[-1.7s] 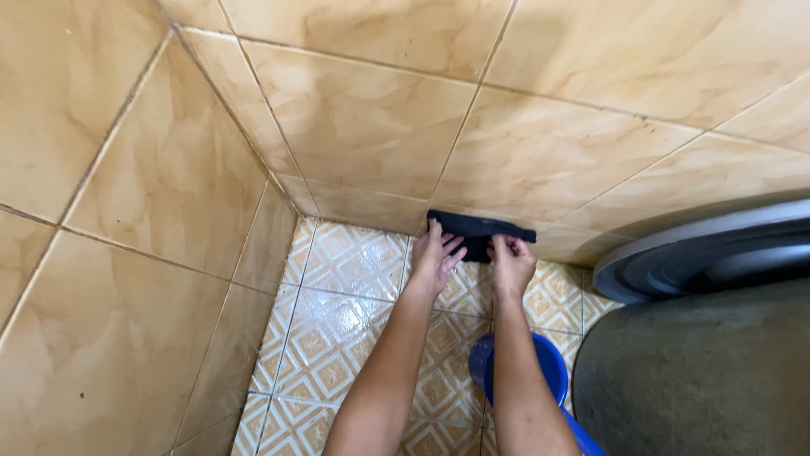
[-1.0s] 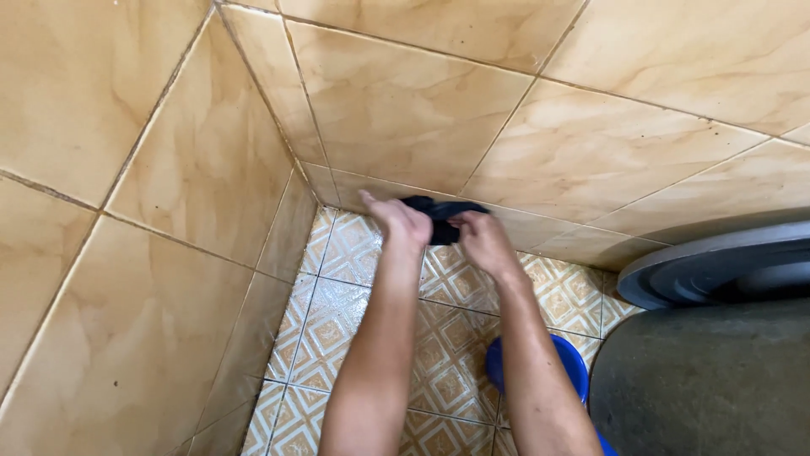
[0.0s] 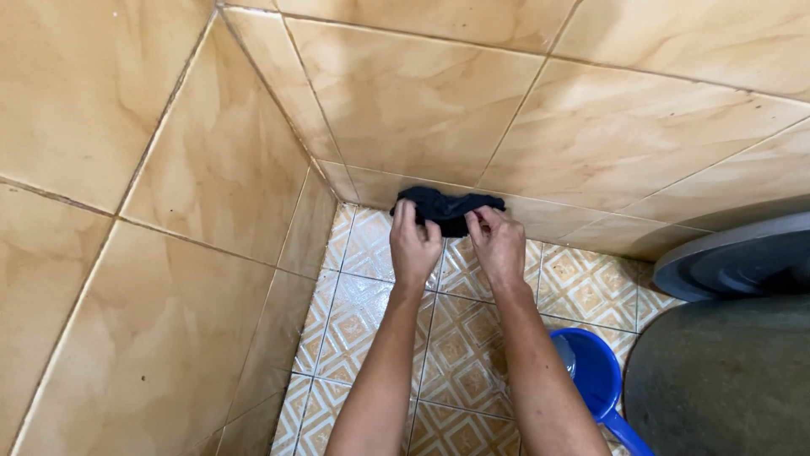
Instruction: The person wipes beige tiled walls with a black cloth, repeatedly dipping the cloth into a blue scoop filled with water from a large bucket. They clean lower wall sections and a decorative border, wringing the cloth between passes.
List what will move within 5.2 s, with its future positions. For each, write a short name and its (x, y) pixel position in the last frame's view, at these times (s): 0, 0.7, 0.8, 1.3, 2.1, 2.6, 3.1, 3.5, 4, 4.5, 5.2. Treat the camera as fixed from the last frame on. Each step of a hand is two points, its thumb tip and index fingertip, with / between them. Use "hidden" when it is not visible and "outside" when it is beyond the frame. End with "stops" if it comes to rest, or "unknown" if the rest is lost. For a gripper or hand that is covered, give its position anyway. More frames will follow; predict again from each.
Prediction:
black cloth: (448, 210) (473, 207) (462, 203) (386, 189) (366, 185) (422, 213) (523, 238) (557, 236) (493, 203) (378, 194) (419, 210)
left hand: (425, 222)/(422, 206) (449, 212)/(452, 197) (444, 208)/(441, 196) (377, 217)/(372, 193) (366, 220)/(352, 179) (428, 251)/(418, 209) (520, 286)/(522, 244) (547, 274)/(553, 219) (465, 235)/(457, 196) (358, 216)/(338, 187) (408, 236)/(393, 207)
right hand: (471, 214)/(470, 210) (511, 215)/(496, 206) (495, 211)/(481, 203) (416, 207)/(399, 184) (401, 196)/(380, 179) (470, 229)/(455, 209) (577, 247)/(562, 231) (605, 253)/(592, 232) (538, 219)/(518, 191) (416, 208)/(394, 184) (457, 228)/(441, 211)

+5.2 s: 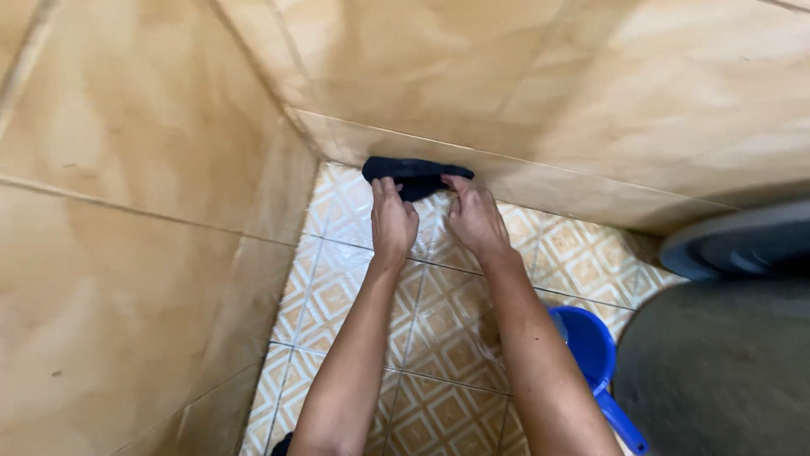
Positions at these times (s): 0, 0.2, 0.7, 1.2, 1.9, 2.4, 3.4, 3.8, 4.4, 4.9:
black cloth: (415, 175) (460, 190) (530, 200) (610, 220) hidden hidden hidden hidden hidden hidden
left hand: (402, 204)/(387, 171) (443, 222)/(443, 197) (485, 180)/(494, 185) (575, 223)/(546, 204) unknown
right hand: (457, 197)/(440, 177) (506, 212)/(488, 191) (588, 233)/(577, 196) (690, 247)/(671, 240) unknown

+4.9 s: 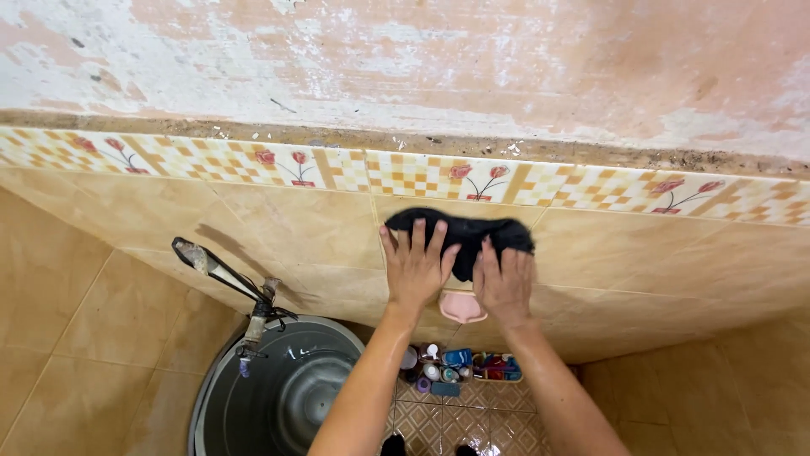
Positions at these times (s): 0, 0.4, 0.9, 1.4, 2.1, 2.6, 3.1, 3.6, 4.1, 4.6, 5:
black cloth: (463, 239) (454, 215) (444, 235) (442, 237) (447, 265) (463, 202) (439, 266) (367, 417) outside outside outside
left hand: (456, 247)/(447, 218) (448, 218)/(429, 182) (427, 242)/(409, 211) (422, 250)/(400, 214) (430, 278)/(412, 251) (449, 206)/(414, 168) (418, 284)/(412, 269) outside outside outside outside
right hand: (483, 256)/(484, 237) (478, 243)/(475, 211) (460, 257)/(455, 235) (448, 262)/(452, 233) (464, 281)/(457, 264) (482, 217)/(479, 189) (452, 291)/(446, 273) (348, 426)/(344, 416) outside outside outside

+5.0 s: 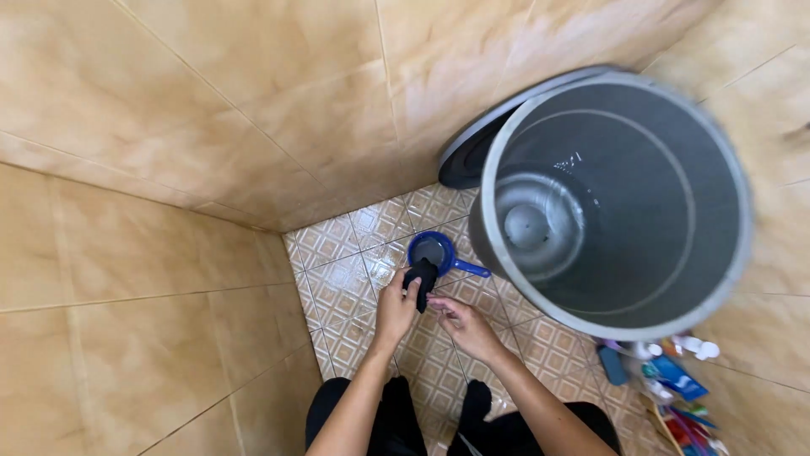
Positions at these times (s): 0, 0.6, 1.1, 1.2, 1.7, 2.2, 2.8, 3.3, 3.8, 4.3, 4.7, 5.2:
black cloth: (421, 280) (417, 265) (400, 249) (394, 245) stops
blue plastic water scoop: (432, 253) (432, 253) (433, 252) (436, 253) (433, 256) (442, 244) (454, 268) (495, 307) (548, 347) (568, 359) (569, 356) (585, 349)
left hand: (415, 278)/(415, 271) (405, 259)/(402, 257) (386, 262)/(381, 252) (374, 260)/(366, 251) (392, 262)/(382, 248) (406, 273)/(404, 264) (433, 262)/(432, 251) (476, 289)/(484, 282) (550, 339)/(552, 323) (570, 351)/(571, 339) (577, 348)/(575, 336) (566, 332)/(575, 320)
right hand: (438, 314)/(427, 297) (446, 270)/(447, 251) (449, 273)/(459, 258) (450, 275)/(459, 263) (451, 274)/(460, 268) (465, 270)/(469, 260) (469, 296)/(477, 286) (509, 332)/(517, 324) (558, 374)/(557, 372) (567, 388)/(557, 386) (568, 382)/(553, 382) (585, 385)/(591, 377)

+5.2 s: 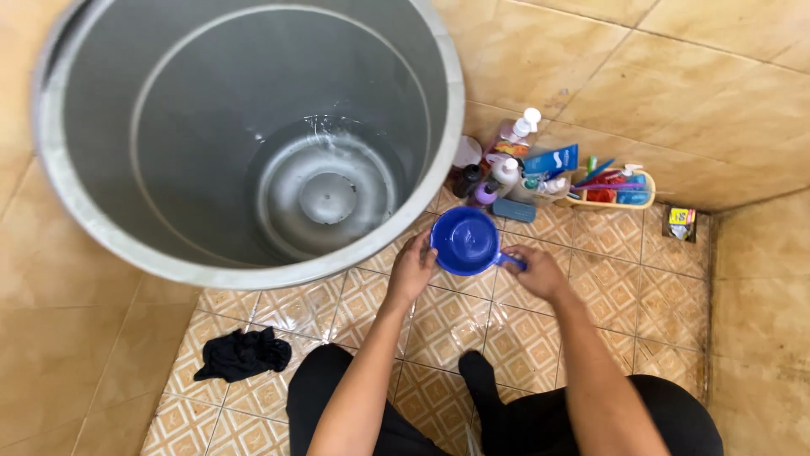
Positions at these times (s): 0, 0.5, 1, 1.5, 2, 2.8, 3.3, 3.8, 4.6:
blue plastic water scoop: (464, 241) (498, 236) (537, 156) (203, 67) (201, 107) (338, 162) (230, 127) outside (284, 359)
left hand: (434, 249)/(429, 229) (463, 281)/(440, 230) (482, 245)/(443, 161) (231, 234)/(188, 164) (184, 195)/(195, 163) (265, 190)/(258, 185) (195, 154)/(192, 163) outside (283, 387)/(280, 385)
right hand: (505, 265)/(502, 251) (560, 261)/(557, 237) (642, 213)/(617, 179) (339, 92)/(299, 62) (292, 131)/(288, 114) (369, 200)/(359, 185) (316, 139)/(307, 131) (167, 237)/(145, 173) (319, 327)/(305, 320)

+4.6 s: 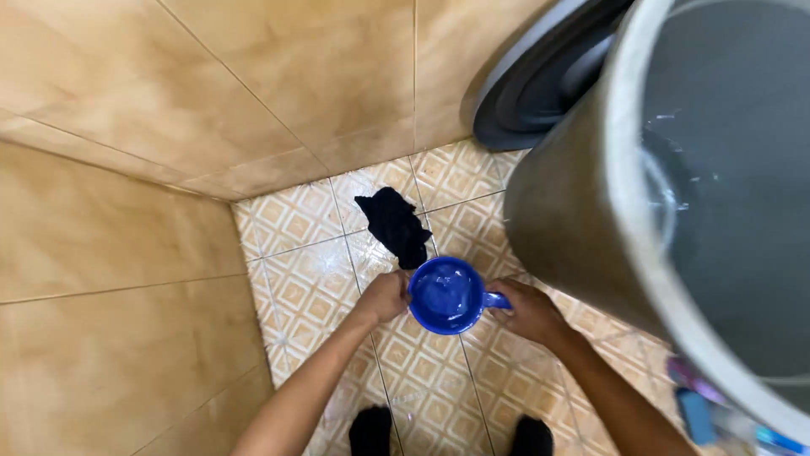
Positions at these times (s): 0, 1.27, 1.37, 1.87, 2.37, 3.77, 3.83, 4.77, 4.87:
black cloth: (395, 225) (418, 269) (430, 266) (454, 274) (449, 280) (448, 280) (448, 279) (458, 277) (461, 277)
left hand: (409, 299)/(406, 293) (419, 251)/(420, 237) (427, 251)/(429, 240) (426, 259)/(426, 242) (422, 278)/(426, 259) (427, 284)/(433, 259) (427, 286)/(434, 260) (448, 295)/(451, 264) (446, 295)/(450, 270)
right hand: (490, 308)/(485, 287) (442, 282)/(434, 236) (440, 280)/(436, 244) (487, 279)/(484, 272) (451, 295)/(441, 280) (456, 300)/(443, 282) (457, 300)/(442, 282) (482, 284)/(469, 271) (482, 284)/(470, 262)

